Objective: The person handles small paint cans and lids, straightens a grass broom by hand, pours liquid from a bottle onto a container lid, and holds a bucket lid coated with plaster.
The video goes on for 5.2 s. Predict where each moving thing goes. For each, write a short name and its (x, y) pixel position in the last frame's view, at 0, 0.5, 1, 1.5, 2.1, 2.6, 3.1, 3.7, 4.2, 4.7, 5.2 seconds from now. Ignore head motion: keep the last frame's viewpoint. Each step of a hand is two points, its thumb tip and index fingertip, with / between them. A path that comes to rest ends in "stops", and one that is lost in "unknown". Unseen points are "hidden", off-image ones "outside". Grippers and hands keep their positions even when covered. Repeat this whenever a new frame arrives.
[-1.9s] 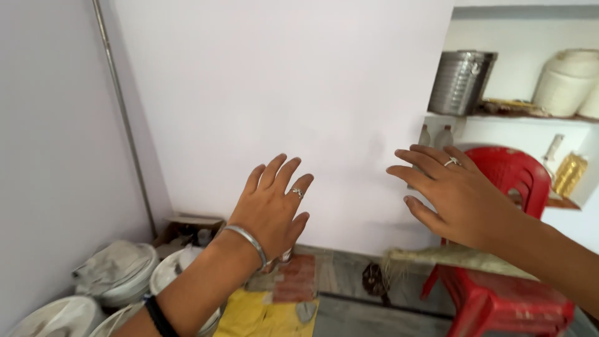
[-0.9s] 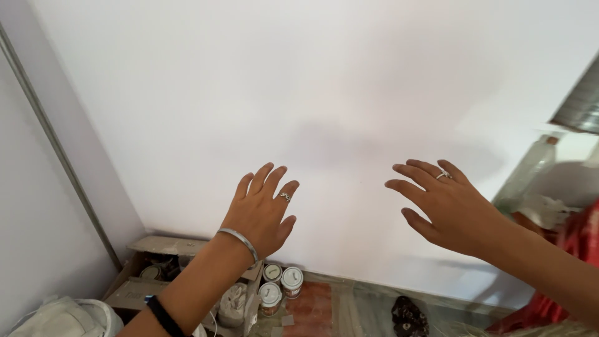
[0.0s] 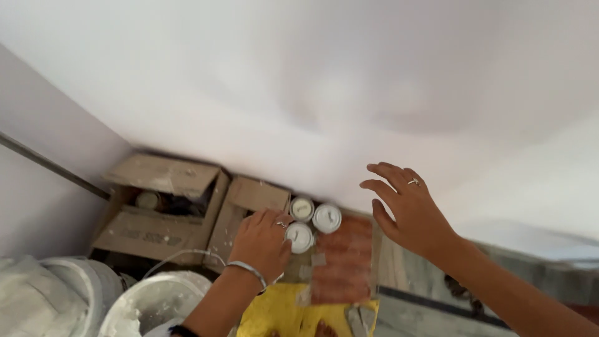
small orange Opus paint tub with white lid: (299, 238) (299, 238) (299, 238) (308, 239) (314, 240) (320, 220) (330, 189) (310, 84) outside hidden hidden
left hand: (287, 245)/(289, 221) (290, 263)/(290, 253) (300, 254)/(299, 240) (304, 245)/(300, 230) (306, 240)/(300, 237) (306, 203)/(305, 198) (310, 149)/(314, 149) outside/(274, 19) outside unknown
right hand: (377, 204)/(365, 187) (336, 247)/(336, 234) (321, 252)/(328, 248) (323, 251)/(324, 250) (334, 247)/(335, 249) (347, 220)/(348, 222) (371, 181)/(371, 183) (422, 61)/(399, 60) outside unknown

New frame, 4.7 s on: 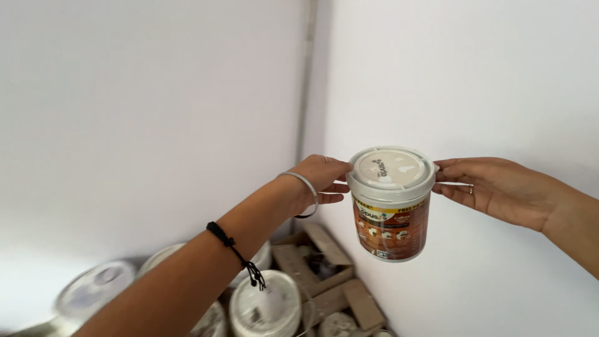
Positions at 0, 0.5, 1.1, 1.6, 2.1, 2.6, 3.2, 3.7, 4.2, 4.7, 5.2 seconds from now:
small orange Opus paint tub with white lid: (391, 203) (227, 240) hidden hidden hidden hidden hidden hidden hidden hidden hidden
left hand: (351, 165)/(354, 174) (152, 204)/(171, 205) unknown
right hand: (450, 162)/(432, 171) (292, 173)/(274, 181) outside unknown

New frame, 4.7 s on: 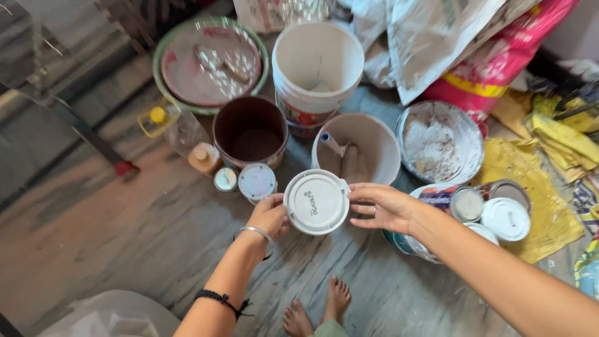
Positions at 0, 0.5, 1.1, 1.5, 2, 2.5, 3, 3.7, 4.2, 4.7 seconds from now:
small orange Opus paint tub with white lid: (316, 202) (312, 195) (299, 186) (295, 186) (287, 209) (287, 209) (287, 209) hidden hidden hidden
left hand: (285, 209)/(291, 199) (292, 203)/(293, 192) (279, 192)/(281, 182) (277, 192)/(276, 182) (279, 200)/(281, 181) (274, 163)/(281, 128) (387, 99)/(454, 10) unknown
right hand: (352, 195)/(347, 189) (332, 188)/(330, 188) (317, 183)/(314, 182) (313, 183)/(311, 182) (331, 178)/(320, 168) (355, 142)/(332, 127) outside unknown

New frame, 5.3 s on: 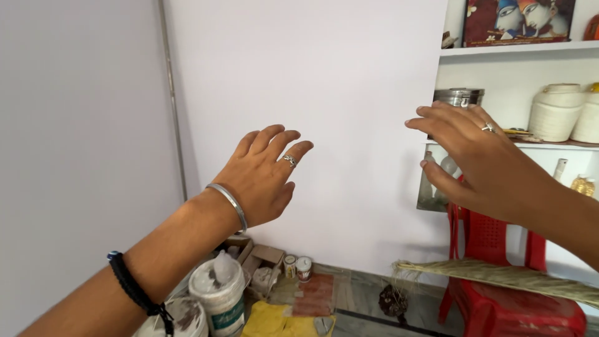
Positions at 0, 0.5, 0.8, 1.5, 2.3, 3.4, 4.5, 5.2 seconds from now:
small Opus paint tub with white-splattered label: (303, 269) (303, 269) (303, 269) (303, 269) (303, 269) (307, 284) (310, 289) (279, 240)
left hand: (284, 186)/(304, 142) (292, 160)/(303, 135) (291, 151)/(297, 131) (273, 151)/(274, 138) (267, 199)/(261, 193) (302, 290)/(299, 292) (304, 292)/(302, 296) (266, 235)/(272, 239)
right hand: (427, 166)/(411, 123) (370, 149)/(363, 124) (350, 139)/(344, 122) (302, 136)/(296, 127) (273, 183)/(267, 175) (310, 276)/(310, 272) (315, 278)/(316, 279) (290, 230)/(287, 234)

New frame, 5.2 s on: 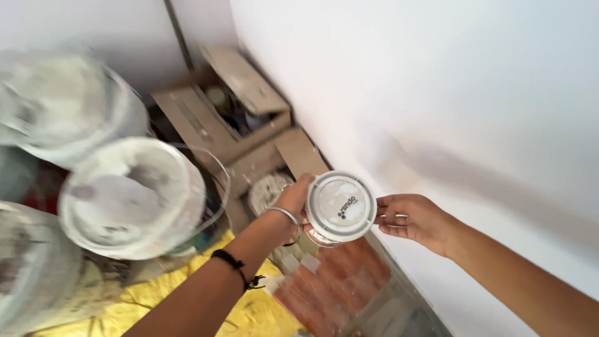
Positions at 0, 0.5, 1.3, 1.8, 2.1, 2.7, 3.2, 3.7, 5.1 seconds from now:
small Opus paint tub with white-splattered label: (340, 209) (320, 125) hidden hidden hidden hidden hidden hidden hidden
left hand: (312, 176)/(323, 192) outside/(221, 62) unknown
right hand: (387, 214)/(374, 208) (533, 22)/(447, 70) unknown

